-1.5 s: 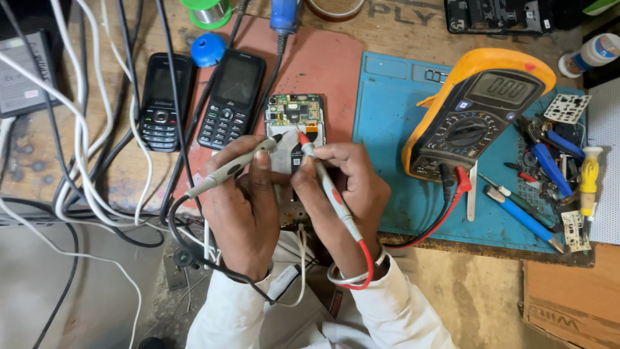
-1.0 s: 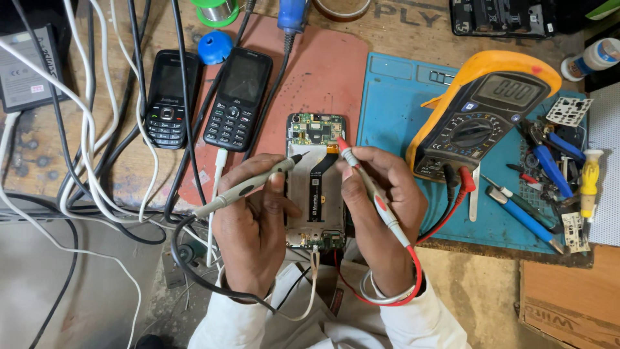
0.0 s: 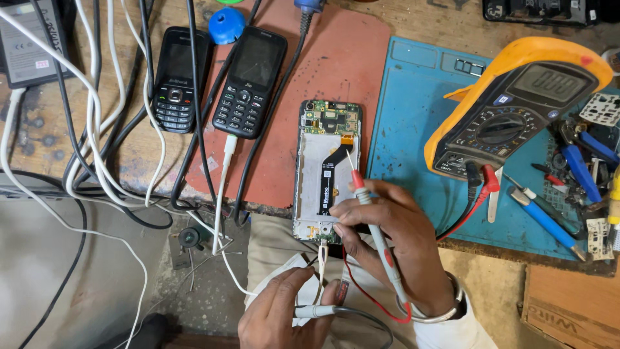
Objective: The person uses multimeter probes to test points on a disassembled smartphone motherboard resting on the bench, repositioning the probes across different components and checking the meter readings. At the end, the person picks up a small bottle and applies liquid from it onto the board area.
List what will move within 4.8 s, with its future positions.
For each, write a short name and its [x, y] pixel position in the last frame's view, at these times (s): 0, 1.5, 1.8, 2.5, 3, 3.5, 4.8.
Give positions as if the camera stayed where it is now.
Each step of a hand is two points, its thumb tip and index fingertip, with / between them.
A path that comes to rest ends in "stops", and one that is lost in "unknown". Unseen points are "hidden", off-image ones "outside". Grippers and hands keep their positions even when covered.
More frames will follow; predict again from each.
red-tipped multimeter probe: [381, 242] [396, 244] [387, 247] [381, 241] [385, 239] [407, 231] [409, 251]
black-tipped multimeter probe: [295, 312] [317, 290] [334, 272] [343, 268] [344, 264] [343, 263] [334, 254]
disassembled smartphone: [327, 172] [351, 170] [352, 170] [357, 169] [360, 168] [357, 165] [358, 162]
small green charging board: [332, 238] [349, 227] [353, 225] [355, 220] stops
white charging cable: [321, 276] [339, 258] [337, 258] hidden hidden hidden [341, 241]
left hand: [325, 291]/[304, 282] [344, 265]/[333, 241] [350, 267]/[345, 230] [351, 261]/[350, 225] [352, 264]/[354, 223] [357, 258]/[350, 221] [353, 256]/[349, 217]
right hand: [337, 228]/[348, 218] [371, 244]/[384, 236] [382, 249]/[372, 228] [381, 243]/[373, 229] [383, 241]/[374, 226] [374, 232]/[396, 224] [369, 236]/[399, 237]

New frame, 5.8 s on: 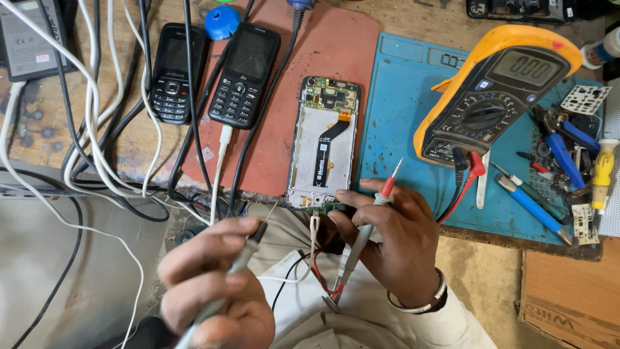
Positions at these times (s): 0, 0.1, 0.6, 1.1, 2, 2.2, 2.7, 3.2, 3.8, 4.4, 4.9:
red-tipped multimeter probe: [364, 231] [365, 229] [370, 224] [369, 225] [413, 252] [408, 260] [409, 262] [412, 263] [408, 262] stops
black-tipped multimeter probe: [228, 281] [221, 288] [255, 250] [251, 247] [259, 239] [258, 237] [259, 239] [263, 240] [261, 251] [258, 247] [255, 241]
left hand: [202, 339]/[232, 266] [226, 299]/[257, 250] [279, 247]/[287, 226] [272, 248]/[279, 224] [286, 232]/[289, 215] [287, 230]/[290, 215] [288, 230]/[291, 217] [292, 231]/[292, 218] [289, 245]/[284, 225] [285, 239]/[282, 222] [277, 237]/[273, 218]
right hand: [332, 214]/[363, 214] [332, 216]/[361, 211] [336, 215]/[365, 207] [336, 216]/[367, 209] [386, 233]/[377, 208] [369, 241]/[375, 222] [366, 247]/[373, 225] [366, 243]/[375, 224] [367, 243]/[374, 224] [369, 242]/[372, 223] [365, 250]/[372, 225]

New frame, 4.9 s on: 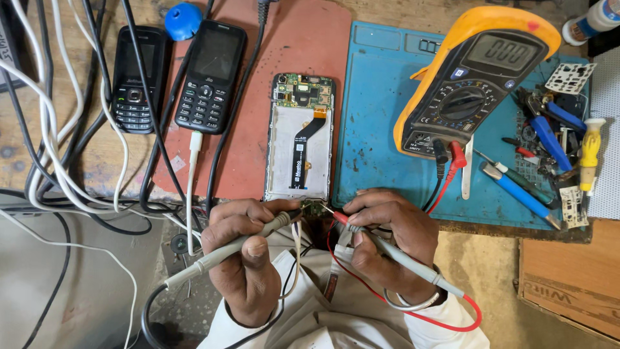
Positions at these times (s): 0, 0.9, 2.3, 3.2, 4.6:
red-tipped multimeter probe: [397, 254] [393, 255] [331, 275] [358, 304] hidden
black-tipped multimeter probe: [232, 247] [234, 250] [234, 250] [236, 272] hidden
small green charging board: [313, 207] [312, 205] [311, 205] [298, 231] hidden
white charging cable: [297, 252] [297, 252] [296, 238] [304, 262] hidden
left hand: [256, 241]/[253, 220] [263, 240]/[259, 222] [257, 242]/[262, 222] [290, 250]/[288, 253] [275, 345]/[286, 330]
right hand: [354, 246]/[360, 218] [349, 238]/[354, 217] [298, 245]/[322, 246] [315, 273]/[349, 282] [326, 318]/[386, 316]

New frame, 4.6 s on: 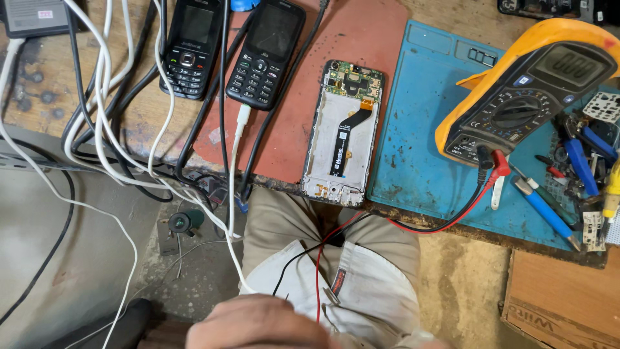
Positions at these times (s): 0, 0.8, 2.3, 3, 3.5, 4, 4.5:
red-tipped multimeter probe: hidden [391, 222] [398, 202] [399, 202] [427, 226] [417, 226] [413, 226]
black-tipped multimeter probe: hidden [275, 275] [284, 199] [297, 198] stops
disassembled smartphone: [344, 133] [346, 118] [324, 102] stops
small green charging board: hidden [346, 195] [352, 161] stops
white charging cable: hidden [317, 236] [328, 211] [326, 215] [324, 213] [324, 215] hidden
left hand: [309, 348]/[321, 334] [312, 253]/[310, 244] [334, 186]/[319, 171] [343, 180]/[326, 169] stops
right hand: [365, 326]/[432, 331] [365, 198]/[388, 200] [373, 175]/[395, 172] [369, 172]/[398, 176] [404, 189]/[404, 171] [386, 189]/[389, 179] [389, 187]/[389, 178]

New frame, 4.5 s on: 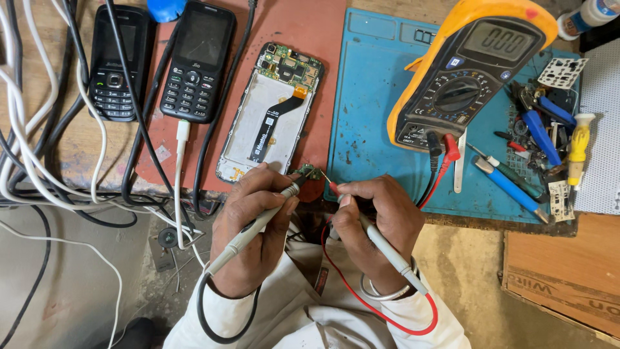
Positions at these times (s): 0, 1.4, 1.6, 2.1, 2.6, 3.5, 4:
red-tipped multimeter probe: [378, 238] [569, 83] [565, 85] [554, 86] [417, 249] [362, 228] [360, 226]
black-tipped multimeter probe: [254, 228] [465, 135] [467, 142] [460, 155] [246, 256] [264, 228] [264, 224]
small green charging board: [309, 173] [303, 161] stops
yellow digital multimeter: [467, 79] [462, 73] [461, 74] [460, 75] [448, 76] stops
left hand: [297, 199]/[277, 192] [444, 110]/[435, 115] [439, 117]/[439, 111] [459, 123]/[457, 101] [286, 215]/[258, 197] [296, 191]/[283, 184] [297, 189]/[283, 182]
right hand: [350, 199]/[348, 189] [533, 45]/[548, 63] [532, 46]/[544, 63] [531, 53]/[528, 63] [392, 215]/[406, 189] [326, 204]/[339, 179] [326, 200]/[337, 178]

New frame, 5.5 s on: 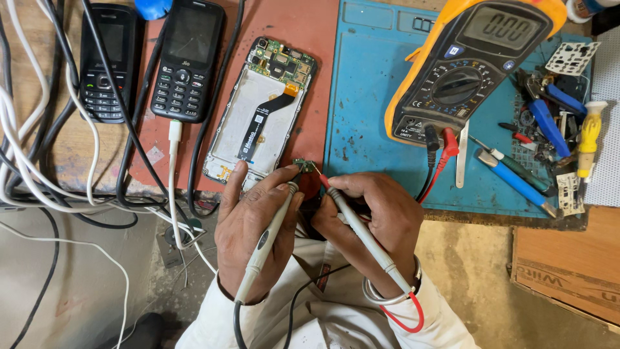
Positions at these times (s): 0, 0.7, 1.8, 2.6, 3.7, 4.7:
red-tipped multimeter probe: [364, 233] [362, 233] [355, 233] [391, 249] [212, 306] [255, 254]
black-tipped multimeter probe: [267, 238] [268, 236] [270, 231] [274, 262] [371, 277] [370, 243]
left hand: [296, 197]/[283, 189] [298, 195]/[284, 189] [299, 192]/[283, 184] [301, 218]/[285, 211] [233, 277]/[193, 261] [286, 213]/[276, 202]
right hand: [329, 199]/[338, 180] [322, 200]/[337, 179] [316, 202]/[335, 176] [357, 211]/[369, 198] [368, 257]/[381, 253] [347, 221]/[358, 203]

